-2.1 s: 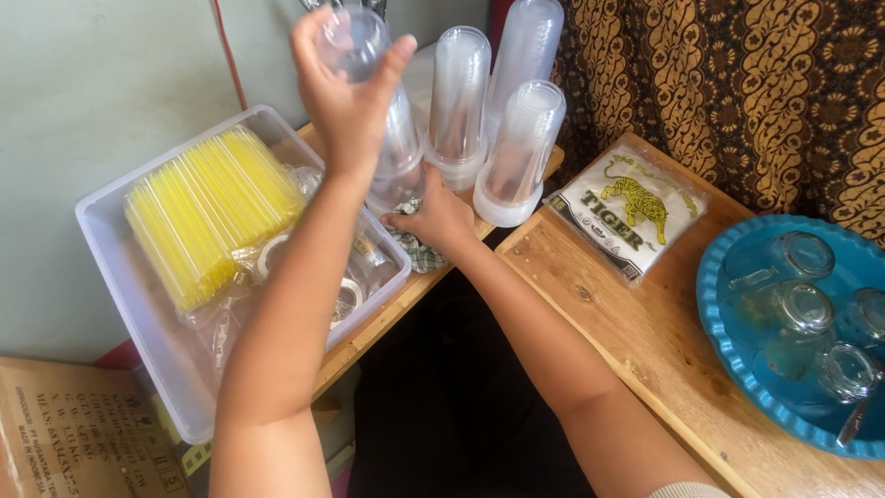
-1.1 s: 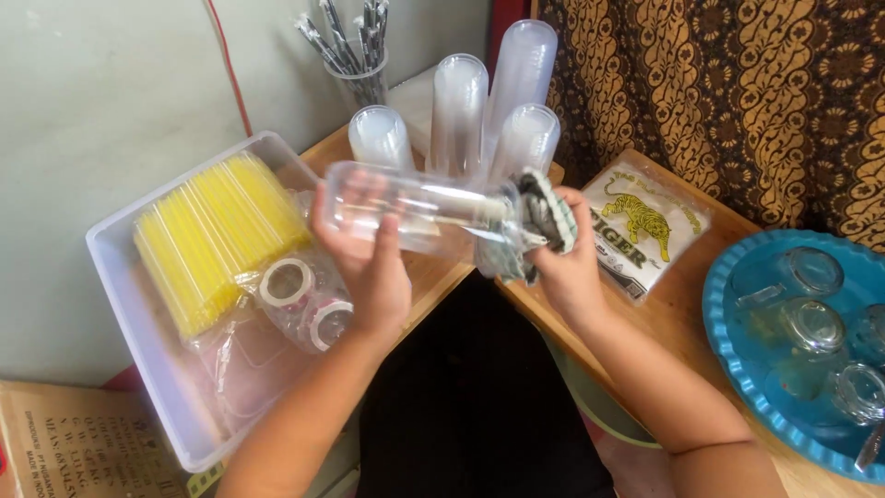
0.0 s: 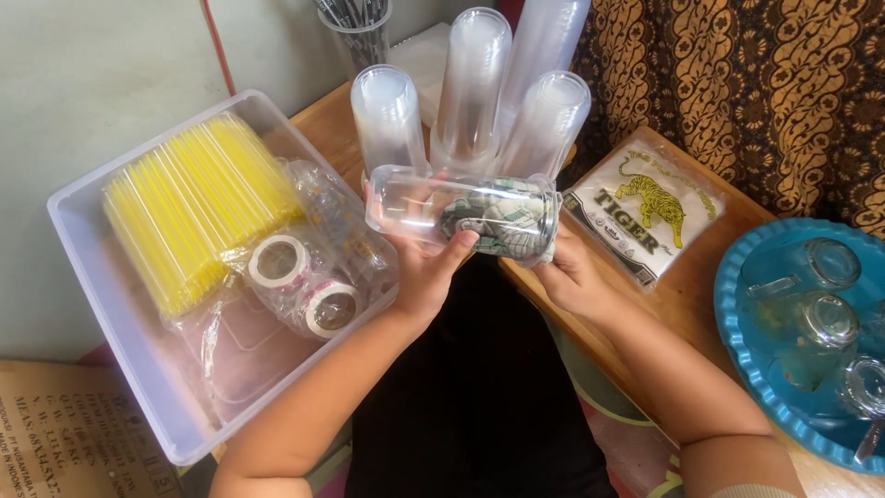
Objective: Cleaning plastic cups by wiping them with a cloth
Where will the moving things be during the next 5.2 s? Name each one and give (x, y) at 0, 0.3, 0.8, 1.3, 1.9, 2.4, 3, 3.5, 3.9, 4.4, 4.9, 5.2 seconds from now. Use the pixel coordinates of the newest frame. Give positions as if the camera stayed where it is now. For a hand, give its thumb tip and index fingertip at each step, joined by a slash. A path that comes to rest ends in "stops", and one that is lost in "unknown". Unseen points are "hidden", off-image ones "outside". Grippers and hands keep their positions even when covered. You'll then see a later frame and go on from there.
clear plastic cup: (463, 214) (475, 215) (468, 228) (497, 249) (484, 257) (497, 274) (503, 282) (494, 286) (442, 251) (467, 261) (462, 257) (439, 255)
green checkered cloth: (501, 219) (508, 222) (481, 231) (473, 241) (470, 249) (466, 257) (474, 264) (478, 271) (469, 257) (489, 272) (477, 262) (482, 274)
left hand: (480, 234)/(367, 181) (490, 242)/(378, 185) (485, 246)/(395, 191) (508, 278)/(423, 206) (455, 245)/(423, 180) (491, 274)/(446, 213) (508, 298)/(476, 215) (502, 294)/(472, 222) (449, 248)/(401, 191) (536, 317)/(484, 201) (497, 293)/(463, 222) (498, 310)/(440, 218)
right hand: (520, 250)/(504, 242) (526, 243)/(551, 228) (490, 300)/(489, 258) (473, 314)/(484, 272) (509, 346)/(499, 232) (474, 300)/(481, 233) (497, 305)/(496, 278) (507, 314)/(506, 292) (488, 332)/(492, 262) (547, 338)/(484, 245) (487, 308)/(482, 253) (490, 317)/(494, 278)

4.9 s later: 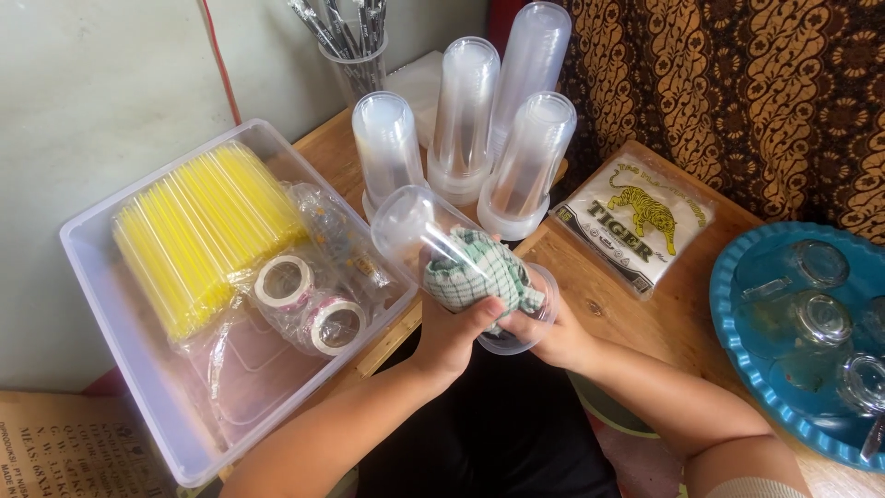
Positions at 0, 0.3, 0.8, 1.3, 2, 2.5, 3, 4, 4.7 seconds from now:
clear plastic cup: (463, 270) (442, 268) (432, 258) (461, 276) (456, 247) (514, 283) (550, 301) (559, 85) (533, 129)
green checkered cloth: (478, 275) (483, 287) (484, 287) (500, 308) (538, 226) (596, 242) (577, 283) (526, 299) (519, 298)
left hand: (499, 302)/(463, 237) (500, 317)/(441, 233) (489, 288)/(427, 226) (515, 336)/(460, 228) (517, 281)/(437, 217) (543, 325)/(500, 253) (543, 337)/(528, 275) (615, 118)/(534, 44) (571, 169)/(503, 112)
right hand: (489, 319)/(483, 266) (493, 328)/(496, 290) (485, 346)/(496, 260) (518, 342)/(487, 304) (542, 285)/(530, 212) (569, 267)/(594, 226) (565, 295)/(561, 263) (521, 290)/(483, 271) (517, 289)/(494, 254)

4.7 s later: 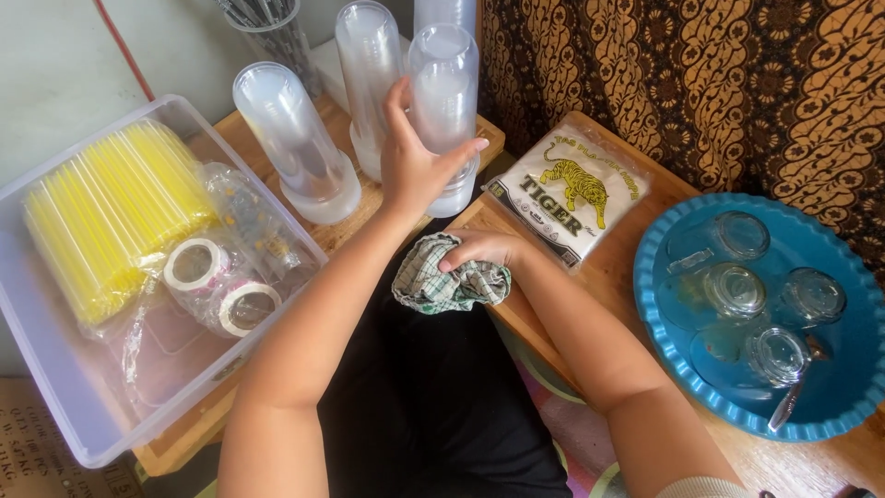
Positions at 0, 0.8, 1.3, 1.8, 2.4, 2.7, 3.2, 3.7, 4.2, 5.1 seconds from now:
clear plastic cup: (444, 100) (442, 126) stops
clear plastic cup: (295, 133) (295, 133) (296, 130) (290, 130) (280, 125) (288, 135) (291, 130) (253, 100) (142, 114) (354, 300)
green checkered cloth: (447, 277) (422, 286) (369, 273) (348, 263) (348, 269) (348, 269) (348, 269) (348, 269) (348, 269) (428, 244)
left hand: (482, 143)/(405, 82) (307, 138)/(195, 84) (330, 169)/(262, 96) (324, 165)/(274, 105) (311, 157)/(273, 112) (312, 173)/(272, 103) (317, 165)/(278, 108) (303, 137)/(222, 82) (233, 141)/(81, 91) (400, 338)/(319, 245)
right hand: (442, 268)/(432, 232) (415, 280)/(391, 246) (371, 266)/(349, 215) (350, 255)/(336, 204) (315, 230)/(361, 167) (292, 227)/(355, 149) (293, 226)/(338, 165) (298, 226)/(342, 160) (295, 228)/(345, 159) (442, 190)/(435, 190)

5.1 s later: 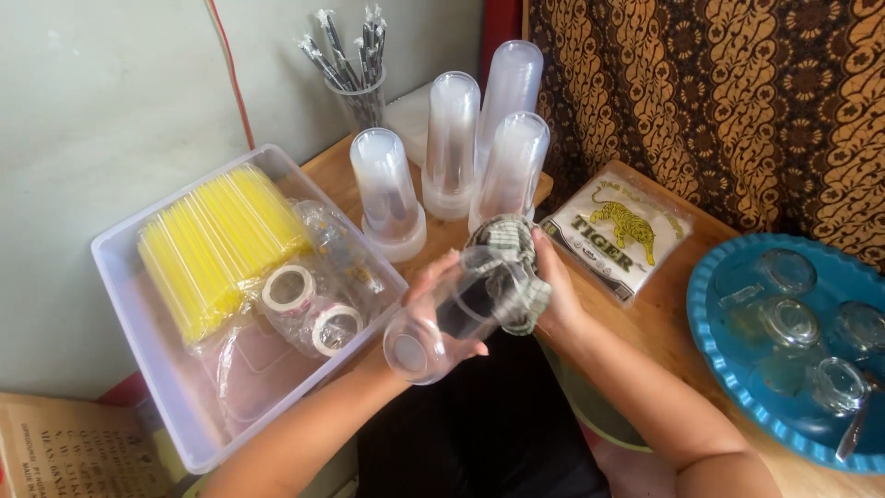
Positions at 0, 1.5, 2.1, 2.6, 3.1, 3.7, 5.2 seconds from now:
clear plastic cup: (454, 315) (431, 297) (464, 297) (448, 299) (451, 301) (477, 325) (471, 303)
green checkered cloth: (509, 270) (495, 284) (472, 312) (461, 307) (469, 300) (452, 299) (457, 291)
left hand: (491, 352)/(427, 267) (465, 323)/(452, 258) (470, 326)/(465, 275) (454, 325)/(452, 275) (476, 340)/(473, 278) (486, 351)/(497, 299) (453, 292)/(457, 264)
right hand: (520, 223)/(505, 226) (484, 331)/(497, 296) (474, 366)/(480, 322) (468, 373)/(485, 310) (476, 362)/(495, 289) (448, 397)/(477, 315) (476, 314)/(463, 276)

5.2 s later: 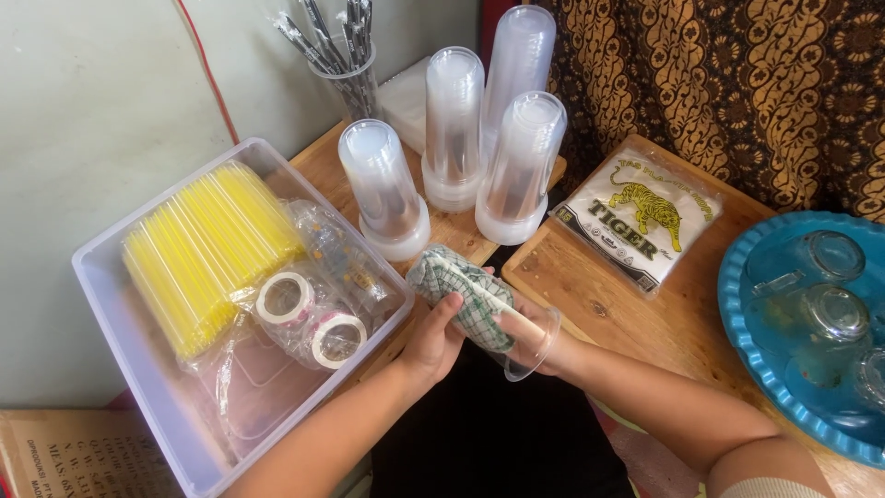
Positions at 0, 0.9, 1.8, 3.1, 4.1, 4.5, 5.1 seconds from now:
clear plastic cup: (483, 307) (481, 303) (485, 287) (486, 298) (485, 287) (482, 299) (478, 292)
green checkered cloth: (466, 296) (459, 286) (469, 276) (469, 286) (468, 276) (458, 285) (454, 278)
left hand: (462, 297)/(465, 263) (486, 307)/(464, 264) (496, 308)/(470, 258) (491, 300)/(472, 257) (495, 302)/(477, 257) stops
right hand: (488, 319)/(472, 275) (470, 331)/(476, 275) (480, 306)/(477, 268) (502, 308)/(486, 291) (489, 306)/(487, 269) (471, 326)/(474, 273) (476, 311)/(475, 271)

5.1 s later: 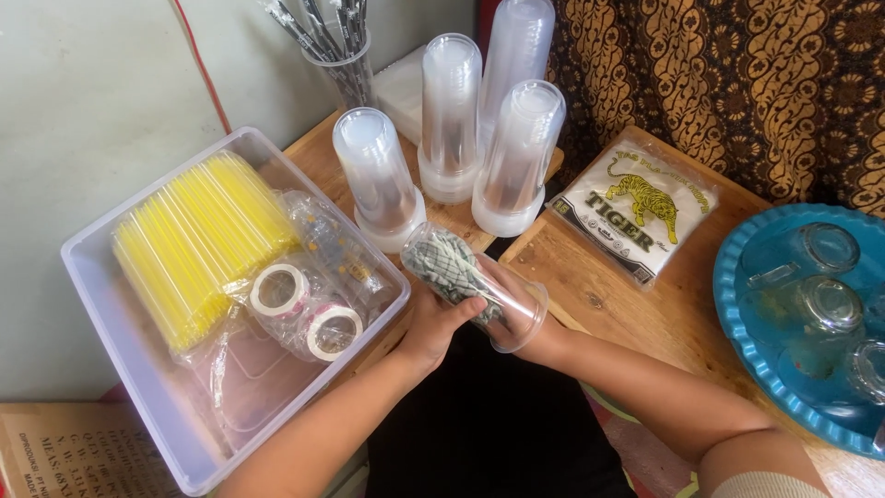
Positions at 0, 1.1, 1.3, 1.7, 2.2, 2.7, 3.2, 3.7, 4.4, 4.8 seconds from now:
clear plastic cup: (474, 285) (475, 285) (476, 290) (474, 282) (476, 285) (477, 279) (472, 260) (476, 267) (479, 278) (479, 276)
green checkered cloth: (449, 271) (460, 277) (455, 278) (460, 274) (454, 276) (458, 269) (465, 256) (464, 259) (467, 269) (469, 266)
left hand: (490, 302)/(455, 248) (481, 291)/(449, 246) (487, 295)/(450, 245) (487, 292)/(450, 240) (482, 295)/(447, 244) (491, 299)/(455, 244) (479, 280)/(430, 234) (489, 288)/(430, 237) (491, 299)/(445, 246) (468, 284)/(455, 243)
right hand: (472, 304)/(471, 264) (473, 321)/(476, 261) (478, 326)/(478, 274) (482, 310)/(471, 262) (472, 315)/(470, 268) (465, 316)/(477, 260) (486, 288)/(491, 239) (462, 291)/(484, 249) (463, 308)/(485, 262) (479, 312)/(490, 261)

